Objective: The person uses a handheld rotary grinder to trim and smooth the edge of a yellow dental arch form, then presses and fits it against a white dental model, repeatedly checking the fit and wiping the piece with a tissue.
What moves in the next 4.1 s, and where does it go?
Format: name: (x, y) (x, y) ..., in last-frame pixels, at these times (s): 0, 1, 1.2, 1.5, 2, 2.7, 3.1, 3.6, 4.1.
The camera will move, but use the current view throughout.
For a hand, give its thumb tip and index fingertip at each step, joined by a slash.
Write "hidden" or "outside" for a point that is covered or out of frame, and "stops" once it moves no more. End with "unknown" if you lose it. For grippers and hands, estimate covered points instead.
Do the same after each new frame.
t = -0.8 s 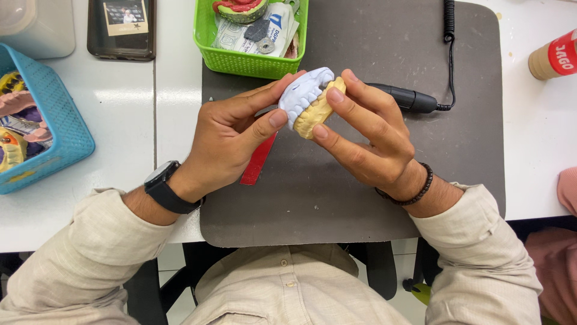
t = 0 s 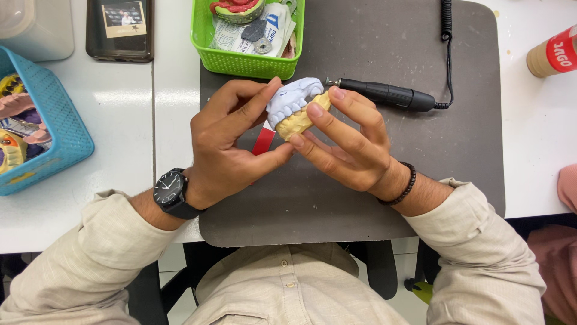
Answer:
pale blue-white dental model: (292, 97) (287, 105) (286, 104) (288, 101) (288, 97) (288, 98) (288, 98) (288, 98) (292, 79)
yellow dental arch model: (302, 118) (287, 125) (284, 124) (287, 121) (288, 118) (288, 120) (288, 120) (288, 119) (293, 102)
left hand: (290, 137)/(280, 80) (279, 131)/(287, 103) (281, 129)/(285, 101) (285, 127)/(277, 98) (284, 122)/(282, 94) (283, 124)/(283, 97) (283, 124)/(283, 99) (283, 124)/(283, 98) (283, 101)/(280, 85)
right hand: (301, 132)/(290, 134) (300, 125)/(295, 92) (300, 121)/(297, 92) (305, 116)/(304, 90) (305, 114)/(306, 89) (305, 115)/(306, 89) (305, 115)/(305, 89) (306, 115)/(305, 89) (315, 97)/(317, 68)

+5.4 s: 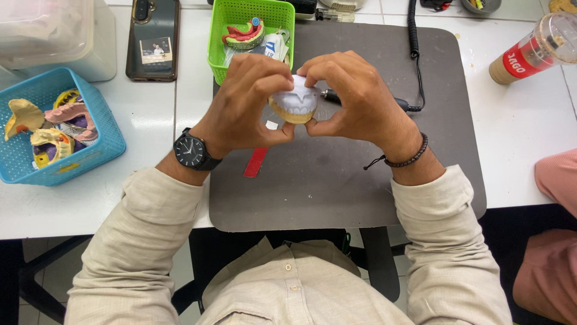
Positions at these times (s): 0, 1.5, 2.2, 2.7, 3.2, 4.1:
pale blue-white dental model: (296, 95) (284, 65) (290, 76) (293, 81) (281, 71) (241, 140)
yellow dental arch model: (294, 115) (290, 84) (301, 99) (307, 100) (303, 105) (295, 110)
left hand: (291, 117)/(289, 87) (284, 94)/(276, 54) (275, 98)/(263, 78) (280, 106)/(267, 84) (260, 92)/(253, 49) (253, 132)/(279, 105)
right hand: (309, 113)/(310, 83) (301, 92)/(307, 56) (290, 103)/(306, 96) (295, 107)/(301, 114) (293, 116)/(307, 114) (288, 117)/(287, 126)

